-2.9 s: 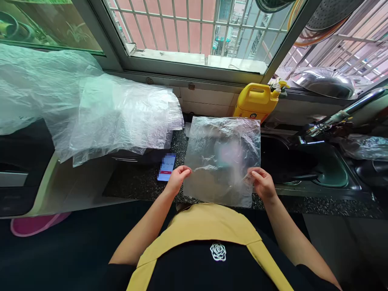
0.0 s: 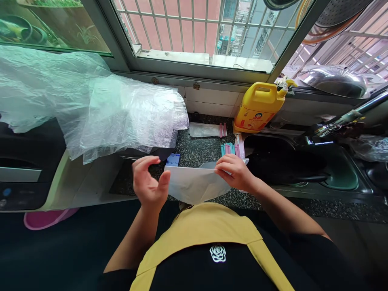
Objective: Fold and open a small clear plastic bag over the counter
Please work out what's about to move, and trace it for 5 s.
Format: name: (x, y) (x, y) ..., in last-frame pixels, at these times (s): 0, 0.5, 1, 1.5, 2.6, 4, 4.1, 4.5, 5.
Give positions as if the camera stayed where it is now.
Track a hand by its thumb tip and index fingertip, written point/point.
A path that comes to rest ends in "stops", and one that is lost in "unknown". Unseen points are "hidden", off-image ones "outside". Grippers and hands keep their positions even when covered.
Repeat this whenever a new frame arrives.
small clear plastic bag: (197, 183) (204, 184) (193, 188) (195, 183) (203, 181) (216, 168) (216, 167) (216, 164) (223, 167)
left hand: (169, 173)/(161, 162) (198, 179)/(197, 185) (188, 181)/(188, 178) (192, 173)/(193, 179) (190, 173)/(190, 179) (201, 157)/(201, 163) (201, 157)/(201, 163) (198, 157)/(198, 163) (220, 176)/(219, 181)
right hand: (215, 169)/(217, 173) (209, 178)/(211, 179) (210, 173)/(213, 176) (224, 166)/(225, 158) (230, 160)/(231, 163) (231, 176)/(235, 163) (231, 180)/(234, 165) (240, 169)/(243, 173) (240, 176)/(241, 158)

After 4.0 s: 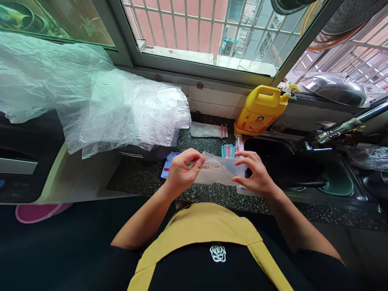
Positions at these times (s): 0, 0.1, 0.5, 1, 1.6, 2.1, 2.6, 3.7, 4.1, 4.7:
small clear plastic bag: (217, 170) (217, 168) (217, 165) (224, 169) (235, 174) (246, 167) (253, 164) (243, 193) (245, 186) (247, 189)
left hand: (204, 158)/(203, 164) (203, 158)/(202, 164) (201, 158)/(199, 164) (221, 178)/(220, 182) (193, 180)/(192, 175) (213, 170)/(212, 169) (196, 167)/(196, 170) (234, 216)/(237, 199) (190, 181)/(194, 181) (173, 174)/(193, 172)
right hand: (231, 178)/(236, 165) (232, 182)/(235, 167) (240, 171)/(244, 175) (241, 178)/(243, 161) (256, 150)/(257, 154) (270, 143)/(269, 147) (295, 141)/(293, 143) (257, 149)/(254, 150) (308, 156)/(299, 155) (304, 153)/(299, 152)

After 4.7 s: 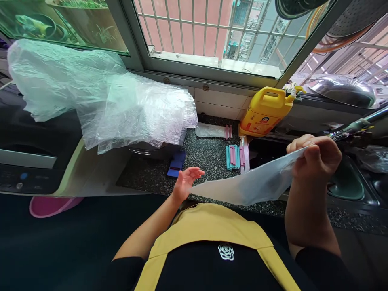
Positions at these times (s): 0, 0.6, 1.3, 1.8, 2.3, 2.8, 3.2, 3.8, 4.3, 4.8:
small clear plastic bag: (253, 184) (260, 183) (247, 186) (242, 187) (236, 185) (234, 164) (227, 167) (233, 171) stops
left hand: (180, 171)/(199, 170) (217, 170)/(220, 169) (255, 156)/(250, 156) (252, 155)/(241, 144) (244, 154)/(230, 153) (228, 150)/(214, 152) (222, 148)/(212, 150) (222, 175)/(222, 151) (214, 168)/(215, 172) (220, 174)/(216, 179)
right hand: (310, 148)/(305, 149) (313, 135)/(301, 138) (248, 138)/(242, 144) (229, 145)/(231, 144) (235, 146)/(237, 149) (263, 179)/(263, 164) (260, 165)/(263, 166) (246, 150)/(247, 154) (243, 149)/(247, 154) (241, 146)/(244, 151)

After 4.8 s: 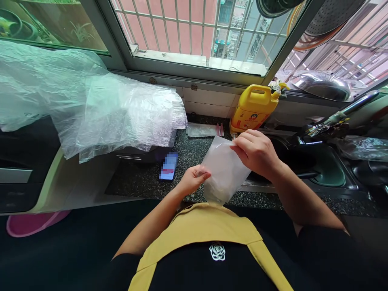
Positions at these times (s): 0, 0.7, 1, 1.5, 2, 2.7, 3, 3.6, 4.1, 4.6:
small clear plastic bag: (224, 170) (221, 167) (219, 165) (213, 169) (214, 170) (212, 167) (213, 164) (202, 166) (211, 185) (210, 180)
left hand: (212, 174)/(209, 178) (213, 146)/(208, 147) (208, 145)/(205, 147) (223, 147)/(220, 152) (219, 151)/(217, 156) (208, 155)/(209, 158) (208, 160)/(209, 163) (218, 183)/(221, 182) (218, 175)/(219, 176) (215, 164)/(215, 166)
right hand: (230, 145)/(233, 150) (239, 163)/(234, 140) (231, 157)/(230, 162) (233, 158)/(227, 153) (222, 171)/(218, 171) (226, 170)/(223, 171) (229, 166)/(223, 166) (215, 179)/(213, 178) (220, 185)/(218, 186) (226, 178)/(222, 158)

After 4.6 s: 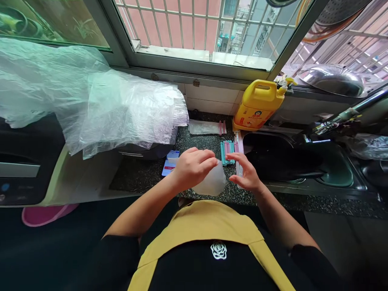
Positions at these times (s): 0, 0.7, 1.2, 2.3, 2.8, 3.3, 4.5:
small clear plastic bag: (210, 179) (207, 176) (202, 183) (207, 173) (209, 177) (209, 171) (215, 164)
left hand: (216, 162)/(216, 164) (215, 161)/(216, 162) (225, 172)/(224, 174) (209, 167)/(209, 160) (204, 176)/(204, 171) (200, 181)/(200, 176) (209, 146)/(207, 151)
right hand: (227, 177)/(223, 156) (216, 179)/(217, 183) (219, 179)/(219, 177) (218, 163)/(222, 167) (222, 161)/(225, 166) (221, 159)/(225, 164) (239, 156)/(238, 140)

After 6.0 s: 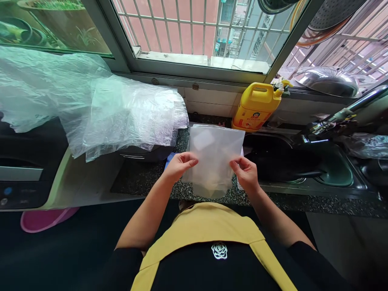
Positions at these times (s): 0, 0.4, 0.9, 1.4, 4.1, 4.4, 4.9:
small clear plastic bag: (215, 158) (213, 156) (217, 156) (222, 164) (212, 178) (209, 178) (203, 166)
left hand: (199, 160)/(195, 162) (195, 159)/(193, 161) (198, 163)/(198, 166) (220, 162)/(216, 142) (221, 161)/(223, 164) (218, 157)/(218, 160) (192, 144)/(191, 144)
right hand: (230, 161)/(231, 167) (231, 161)/(232, 166) (238, 158)/(232, 155) (230, 158)/(232, 163) (217, 153)/(220, 162) (214, 152)/(211, 156) (221, 166)/(206, 165)

